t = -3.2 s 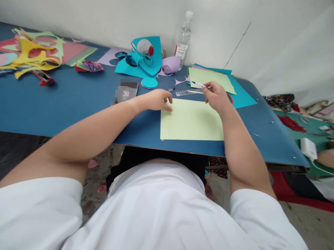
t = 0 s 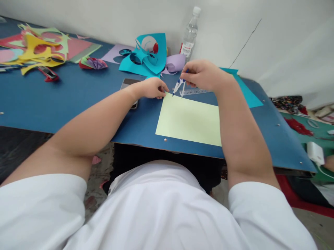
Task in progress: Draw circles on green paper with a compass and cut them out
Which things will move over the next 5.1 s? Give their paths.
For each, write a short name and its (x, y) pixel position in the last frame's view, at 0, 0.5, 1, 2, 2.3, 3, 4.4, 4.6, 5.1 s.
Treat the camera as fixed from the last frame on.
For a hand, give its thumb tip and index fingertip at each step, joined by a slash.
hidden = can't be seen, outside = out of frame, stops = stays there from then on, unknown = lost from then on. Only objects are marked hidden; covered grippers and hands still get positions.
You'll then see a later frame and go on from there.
white and blue drawing compass: (180, 85) (177, 91) (169, 88) (166, 89) (167, 89) stops
left hand: (166, 97)/(169, 94) (167, 97)/(165, 98) (160, 99)/(160, 98) (162, 102)/(161, 99) (161, 101)/(161, 99) (158, 100)/(162, 97) (170, 101)/(167, 100) stops
right hand: (179, 76)/(184, 81) (176, 82)/(180, 87) (169, 83)/(171, 88) (167, 83)/(170, 88) (169, 83)/(172, 88) (169, 82)/(171, 87) (167, 82)/(172, 86) (169, 81)/(172, 87) (173, 77)/(173, 82)

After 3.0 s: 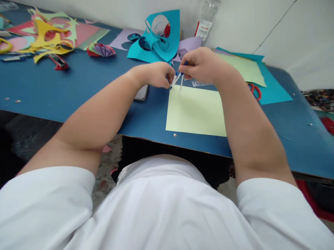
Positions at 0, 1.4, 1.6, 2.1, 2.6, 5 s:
left hand: (167, 90)/(172, 87) (180, 93)/(177, 91) (182, 94)/(177, 91) (182, 93)/(177, 90) (186, 88)/(176, 88) unknown
right hand: (181, 70)/(184, 76) (179, 70)/(184, 74) (181, 69)/(184, 75) (186, 63)/(186, 69) (185, 66)/(180, 72) (175, 64)/(176, 78)

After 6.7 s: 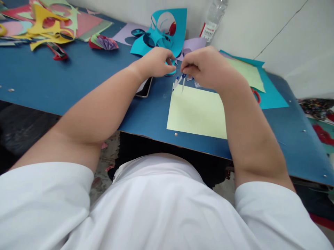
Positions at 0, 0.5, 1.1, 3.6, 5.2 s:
white and blue drawing compass: (181, 80) (186, 87) (192, 81) (180, 76) (188, 78)
left hand: (172, 68)/(175, 63) (174, 71)/(176, 66) (173, 78)/(175, 74) unknown
right hand: (189, 69)/(179, 75) (199, 75)/(187, 81) (206, 70)/(191, 76) (180, 64)/(175, 65) (193, 69)/(190, 74)

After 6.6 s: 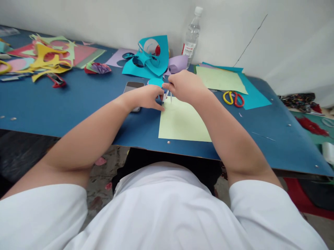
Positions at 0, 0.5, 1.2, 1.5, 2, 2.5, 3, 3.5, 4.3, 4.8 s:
white and blue drawing compass: (168, 94) (171, 94) (170, 104) stops
left hand: (162, 110)/(161, 103) (164, 112)/(164, 105) (177, 88)/(175, 101) (178, 103)/(171, 111) (172, 115)/(168, 114) (172, 115)/(169, 114) (172, 115)/(167, 113) (171, 116)/(165, 111) (170, 116)/(167, 113) (169, 115)/(168, 115)
right hand: (165, 84)/(169, 92) (168, 86)/(177, 89) (168, 99)/(176, 103) (169, 98)/(172, 100) (169, 99)/(171, 99) (168, 99)/(172, 100) (165, 98)/(170, 101) (165, 98)/(170, 101) (169, 97)/(168, 101) (167, 96)/(167, 102)

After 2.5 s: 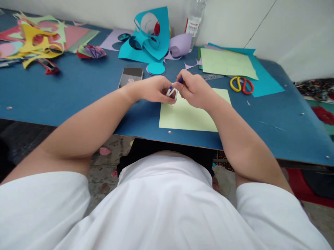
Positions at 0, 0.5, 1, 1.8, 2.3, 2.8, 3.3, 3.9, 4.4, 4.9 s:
white and blue drawing compass: (173, 90) (172, 91) (172, 91) (171, 91) (171, 92) (171, 92) (171, 92) (170, 92) (170, 90) (166, 96)
left hand: (172, 104)/(169, 102) (172, 103)/(167, 101) (172, 104)/(165, 99) (170, 104)/(168, 102) (169, 104)/(168, 103) (169, 104)/(169, 104) (170, 104)/(169, 104) (170, 102)/(167, 99) (174, 106)/(166, 101) (161, 108)/(168, 93)
right hand: (168, 85)/(173, 86) (164, 83)/(171, 87) (164, 84)/(170, 88) (168, 82)/(168, 88) (166, 81)/(167, 89) (166, 81)/(168, 90) (166, 81)/(168, 89) (164, 82)/(166, 90) (168, 81)/(168, 86) (170, 84)/(170, 91)

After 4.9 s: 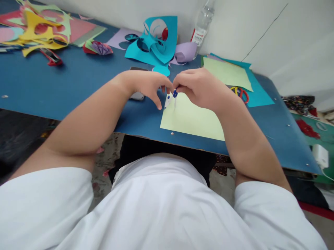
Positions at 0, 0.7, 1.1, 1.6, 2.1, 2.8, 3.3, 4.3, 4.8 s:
white and blue drawing compass: (172, 99) (173, 103) (171, 100) (179, 95) (186, 104) (178, 108) (171, 101) (184, 109) (186, 105)
left hand: (164, 110)/(171, 96) (166, 100)/(173, 92) (167, 95)/(170, 90) (141, 78)/(152, 70) (160, 84)/(157, 66) (158, 84)/(150, 67) (154, 76)/(148, 65) (136, 90)/(134, 70) (136, 93)/(135, 68)
right hand: (177, 88)/(175, 95) (174, 92)/(170, 97) (174, 87)/(167, 91) (191, 86)/(184, 91) (201, 99)/(197, 105) (177, 100)/(179, 105) (172, 86)/(178, 94) (191, 99)/(196, 106) (191, 93)/(193, 98)

